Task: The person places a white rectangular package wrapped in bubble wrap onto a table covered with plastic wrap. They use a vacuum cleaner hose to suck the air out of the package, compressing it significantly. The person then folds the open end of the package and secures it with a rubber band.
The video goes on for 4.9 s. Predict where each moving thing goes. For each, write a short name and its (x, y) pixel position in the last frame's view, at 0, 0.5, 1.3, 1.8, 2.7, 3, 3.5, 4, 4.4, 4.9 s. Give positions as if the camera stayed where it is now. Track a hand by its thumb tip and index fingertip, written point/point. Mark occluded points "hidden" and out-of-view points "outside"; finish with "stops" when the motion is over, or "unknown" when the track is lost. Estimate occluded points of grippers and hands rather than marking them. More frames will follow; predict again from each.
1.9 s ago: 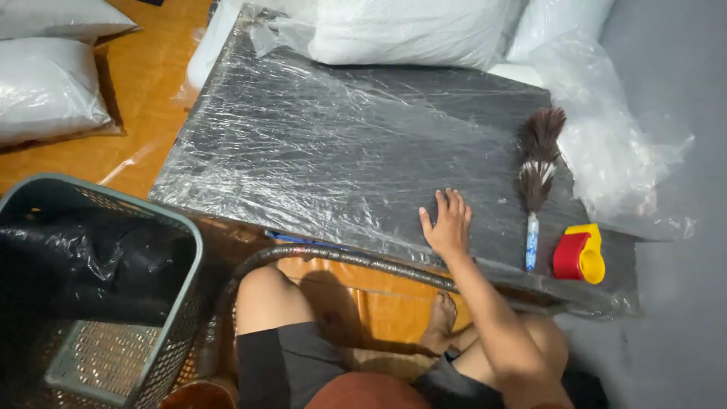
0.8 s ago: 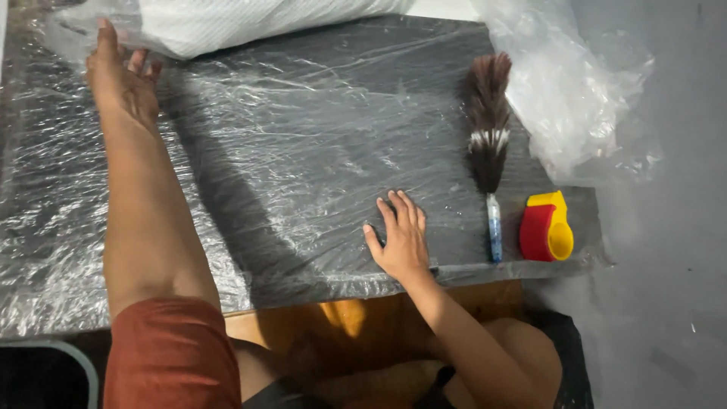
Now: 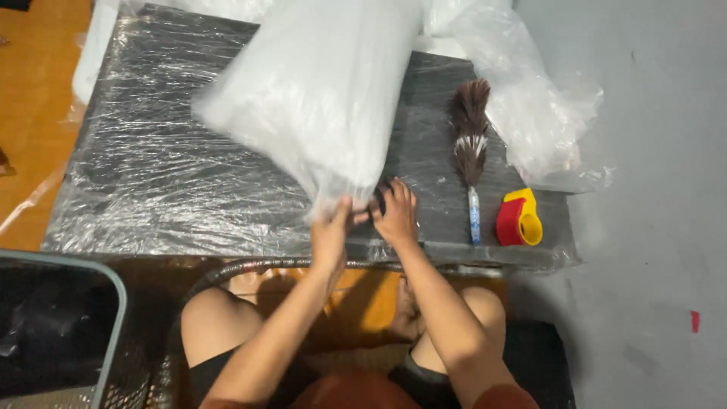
white pillow in clear plastic bag: (324, 74) (330, 140) (324, 196) (322, 231) (307, 228) (302, 231) (309, 237) (296, 235) (302, 229) (299, 228)
left hand: (345, 196)/(342, 199) (388, 390)/(377, 376) (183, 290)/(163, 297) (253, 297)/(183, 265) (257, 313)/(183, 274) (250, 314)/(181, 273) (245, 299)/(183, 263) (240, 263)/(181, 231) (237, 244)/(183, 213) (230, 286)/(180, 255)
right hand: (371, 197)/(378, 185) (402, 213)/(422, 201) (323, 342)/(334, 331) (424, 239)/(447, 213) (414, 254)/(436, 219) (419, 253)/(439, 219) (345, 294)/(350, 259) (402, 247)/(420, 214) (435, 233)/(451, 206) (451, 231)/(450, 232)

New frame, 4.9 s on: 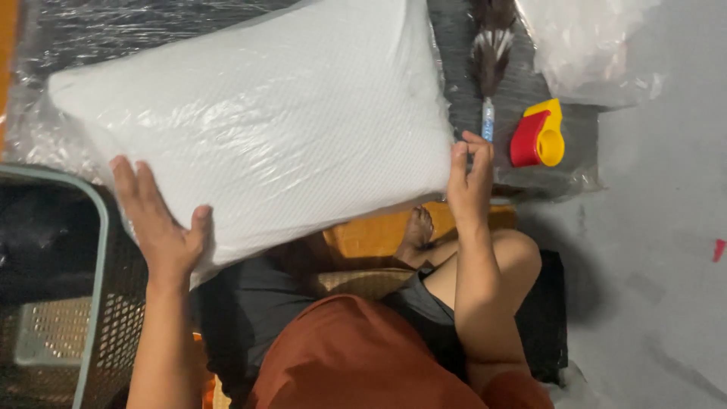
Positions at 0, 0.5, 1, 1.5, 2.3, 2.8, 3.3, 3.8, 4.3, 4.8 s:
white pillow in clear plastic bag: (267, 131) (264, 125) (263, 125) (266, 133) (283, 142) (260, 148) (304, 111) (295, 115) (297, 139) (283, 141)
left hand: (207, 202)/(143, 164) (209, 213)/(146, 178) (209, 219)/(144, 183) (143, 217)/(93, 206) (84, 204)/(108, 185) (73, 176)/(49, 167) (54, 179)/(124, 153) (135, 188)/(84, 156) (165, 215)/(126, 183) (168, 226)/(118, 189)
right hand: (458, 148)/(458, 150) (426, 147)/(436, 111) (428, 152)/(439, 118) (423, 155)/(445, 126) (460, 143)/(453, 134) (457, 166)/(454, 128) (469, 170)/(465, 135) (465, 172)/(452, 139) (494, 186)/(449, 156) (442, 173)/(440, 160)

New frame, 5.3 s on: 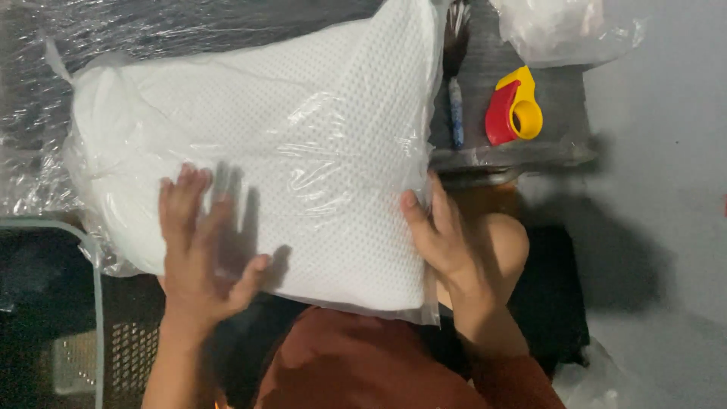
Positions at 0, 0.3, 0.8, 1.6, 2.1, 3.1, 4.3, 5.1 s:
white pillow in clear plastic bag: (261, 170) (254, 175) (254, 175) (257, 171) (253, 179) (258, 207) (249, 183) (239, 185)
left hand: (268, 251)/(225, 192) (360, 262)/(337, 184) (385, 255)/(369, 182) (361, 249)/(338, 182) (356, 259)/(327, 193) (373, 129)/(426, 119) (403, 109)/(395, 100) (358, 159)/(340, 149)
right hand: (405, 198)/(406, 170) (401, 205)/(397, 182) (399, 206)/(393, 178) (393, 215)/(397, 194) (408, 207)/(381, 202) (396, 229)/(377, 242) (427, 153)/(420, 158) (439, 148)/(427, 166)

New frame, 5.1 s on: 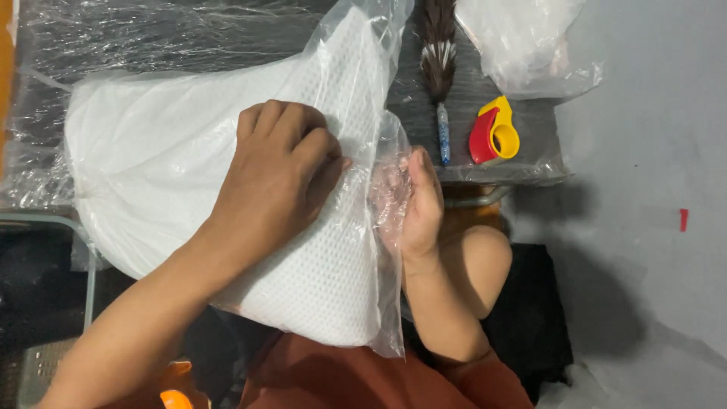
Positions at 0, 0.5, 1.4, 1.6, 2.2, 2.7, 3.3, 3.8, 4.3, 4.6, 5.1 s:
white pillow in clear plastic bag: (239, 187) (226, 192) (200, 202) (204, 202) (206, 204) (216, 204) (204, 201) (264, 189) (262, 174) (260, 182) (231, 128)
left hand: (347, 165)/(332, 155) (324, 169)/(305, 167) (339, 265)/(331, 176) (354, 287)/(342, 182) (351, 277)/(339, 181) (350, 287)/(345, 208) (317, 276)/(298, 225) (124, 179)/(79, 158) (110, 197)/(116, 200) (120, 221)/(147, 228) (148, 256)/(183, 242)
right hand: (419, 159)/(408, 175) (404, 162)/(395, 174) (373, 177)/(366, 186) (374, 177)/(366, 187) (383, 171)/(371, 184) (389, 170)/(378, 179) (382, 166)/(373, 178) (433, 122)/(420, 141) (455, 125)/(446, 145) (433, 168)/(440, 175) (472, 70)/(466, 64)

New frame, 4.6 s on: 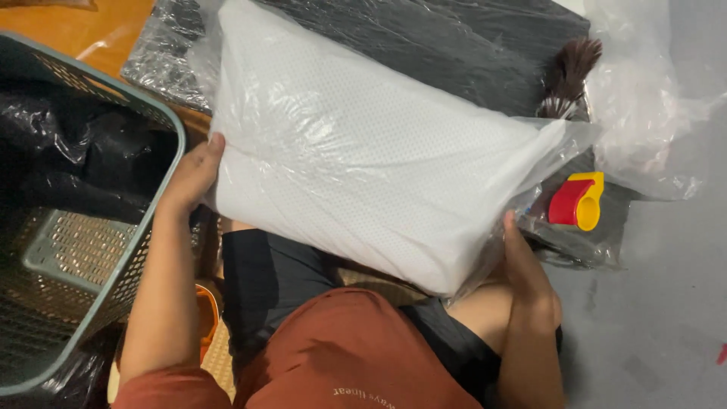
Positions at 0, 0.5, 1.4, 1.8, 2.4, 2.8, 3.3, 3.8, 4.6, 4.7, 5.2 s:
white pillow in clear plastic bag: (358, 153) (355, 98) (414, 98) (408, 87) (383, 114) (381, 108) (387, 107) (378, 105) (379, 99) (379, 99) (379, 106)
brown feather duster with blue handle: (557, 105) (557, 105) (557, 105) (557, 105) (549, 110) (553, 110) (305, 146) (369, 69) (499, 93) (366, 173) (333, 203)
left hand: (219, 131)/(223, 148) (237, 173)/(259, 176) (302, 147)/(272, 131) (319, 132)/(313, 135) (237, 180)/(217, 168) (383, 228)/(340, 159) (380, 233)/(341, 184) (380, 230)/(340, 180) (307, 210)/(262, 186) (303, 217)/(271, 201) (319, 215)/(317, 214)
right hand: (521, 207)/(510, 216) (595, 142)/(586, 134) (462, 179)/(455, 186) (461, 154)/(461, 165) (505, 190)/(513, 183) (532, 174)/(541, 171) (420, 194)/(417, 168) (478, 122)/(479, 96) (474, 222)/(484, 210) (439, 247)/(444, 231) (421, 255)/(427, 237)

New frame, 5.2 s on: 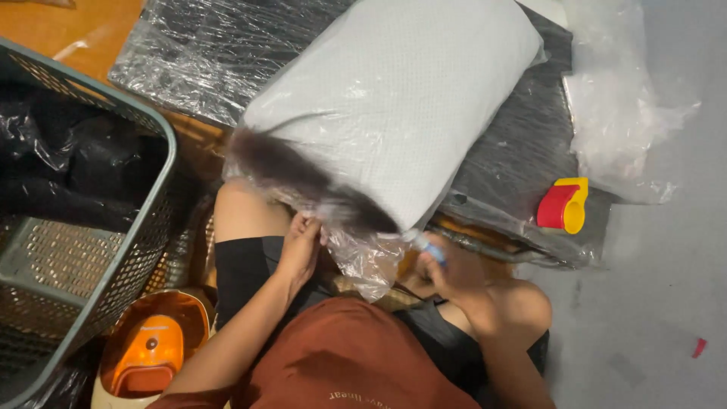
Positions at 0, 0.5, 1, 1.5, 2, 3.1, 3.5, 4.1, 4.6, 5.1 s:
white pillow in clear plastic bag: (392, 108) (409, 98) (474, 78) (433, 75) (430, 80) (531, 69) (463, 45) (437, 75) (429, 70) (425, 72)
brown feather duster with blue handle: (337, 204) (460, 104) (525, 83) (509, 72) (560, 108) (565, 120) (565, 120) (565, 120) (532, 118) (563, 72)
left hand: (322, 217)/(320, 216) (255, 211)/(247, 214) (297, 188)/(266, 162) (317, 129)/(262, 90) (296, 120)/(255, 90) (331, 137)/(331, 152) (269, 139)/(307, 150) (281, 164)/(276, 153) (265, 181)/(261, 178) (289, 192)/(256, 182)
right hand: (425, 255)/(429, 239) (476, 200)/(484, 194) (501, 169)/(503, 170) (484, 182)/(496, 160) (523, 174)/(540, 166) (373, 179)/(421, 121) (395, 207)/(396, 189) (479, 179)/(483, 170) (511, 180)/(526, 177) (536, 167)/(544, 158)

